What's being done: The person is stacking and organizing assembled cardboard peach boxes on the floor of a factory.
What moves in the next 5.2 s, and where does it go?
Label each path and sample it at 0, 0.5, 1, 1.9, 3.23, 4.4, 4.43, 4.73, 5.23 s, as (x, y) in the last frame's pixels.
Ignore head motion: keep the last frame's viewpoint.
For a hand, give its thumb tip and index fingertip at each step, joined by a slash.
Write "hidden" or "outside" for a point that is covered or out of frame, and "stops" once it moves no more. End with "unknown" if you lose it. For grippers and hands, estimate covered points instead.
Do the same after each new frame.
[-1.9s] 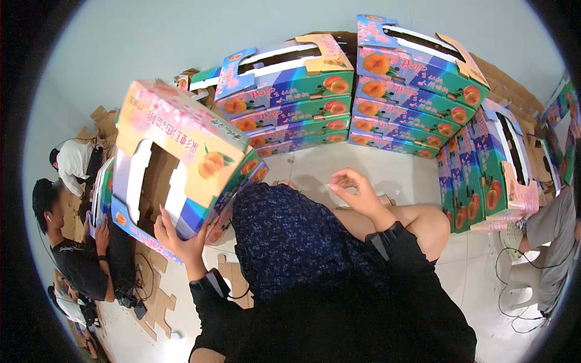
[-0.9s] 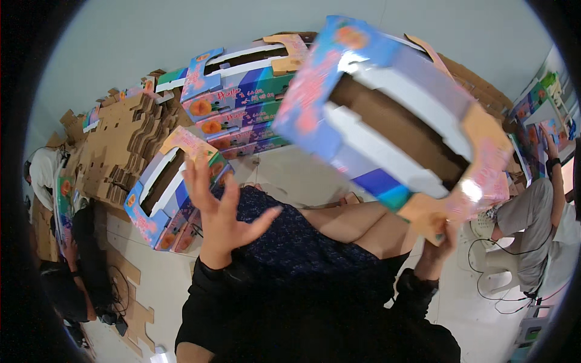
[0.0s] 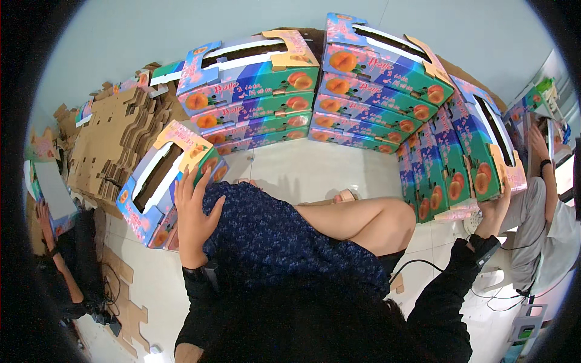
colorful cardboard peach box: (484, 138) (483, 141) (478, 137) (465, 147) stops
colorful cardboard peach box: (389, 56) (389, 56) (389, 56) (389, 56) (385, 60) (165, 137) (162, 143) (124, 198) (146, 184)
left hand: (219, 198)/(208, 170) (222, 203)/(213, 181) (221, 208)/(209, 185) (179, 212)/(149, 201) (191, 224)/(158, 205) (146, 261)/(151, 232) (137, 261)/(143, 234) (117, 277)/(124, 255) (113, 235)/(114, 231)
right hand: (505, 177)/(493, 166) (507, 182)/(499, 170) (500, 167)/(501, 168) (342, 191)/(340, 181) (385, 96)/(396, 56) (230, 190)/(209, 171) (231, 188)/(213, 165) (296, 184)/(291, 166) (317, 182)/(315, 171)

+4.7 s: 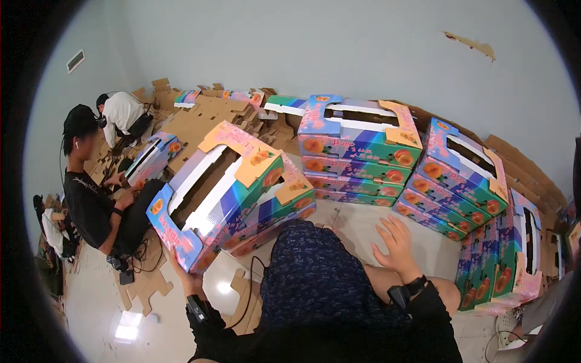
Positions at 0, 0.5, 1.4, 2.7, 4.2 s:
colorful cardboard peach box: (213, 193) (241, 192) (263, 186) (291, 192) (291, 192)
left hand: (171, 249)/(187, 237) (187, 216)/(188, 213) (273, 199)/(253, 173) (278, 194)/(258, 173) (332, 148)/(336, 111)
right hand: (377, 245)/(379, 230) (392, 249)/(394, 240) (366, 263)/(367, 255) (376, 274)/(374, 269) (368, 280)/(371, 274)

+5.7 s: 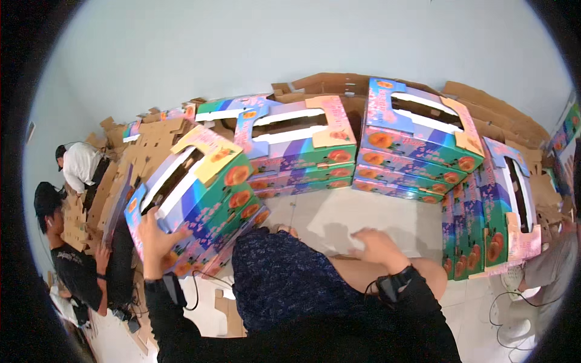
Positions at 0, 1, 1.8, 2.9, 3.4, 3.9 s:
colorful cardboard peach box: (186, 191) (186, 196) (189, 197) (177, 187) (301, 185) (373, 166)
colorful cardboard peach box: (420, 123) (423, 119) (497, 155) (511, 214) stops
left hand: (185, 234)/(156, 209) (186, 243)/(156, 215) (187, 242)/(157, 214) (188, 248)/(150, 223) (269, 270)/(239, 229) (309, 284)/(294, 255)
right hand: (353, 250)/(354, 238) (416, 155)/(420, 111) (473, 183)/(503, 144) (426, 215)/(445, 178) (314, 282)/(312, 253) (409, 215)/(400, 198)

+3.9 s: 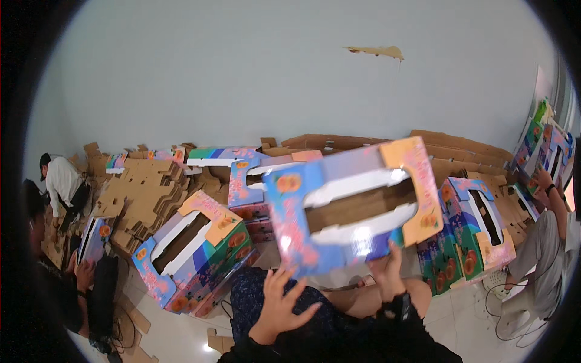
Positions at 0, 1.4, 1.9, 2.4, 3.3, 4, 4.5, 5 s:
colorful cardboard peach box: (189, 250) (189, 250) (189, 250) (189, 250) (189, 250) (182, 213) (270, 157) (277, 167)
colorful cardboard peach box: (354, 207) (392, 174) stops
left hand: (314, 303)/(302, 277) (282, 309)/(282, 306) (288, 312)/(289, 309) (290, 315)/(291, 313) (214, 254)/(190, 232) (212, 240)/(183, 209) (279, 194)/(279, 153) (303, 187)/(287, 162)
right hand: (389, 240)/(379, 230) outside unknown

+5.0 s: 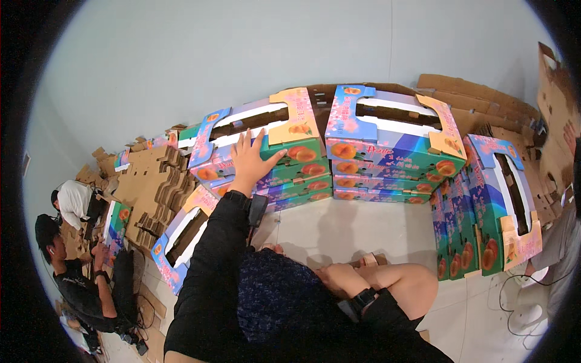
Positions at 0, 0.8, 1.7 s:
left hand: (283, 155)/(262, 130) (293, 150)/(265, 126) (202, 246)/(185, 233)

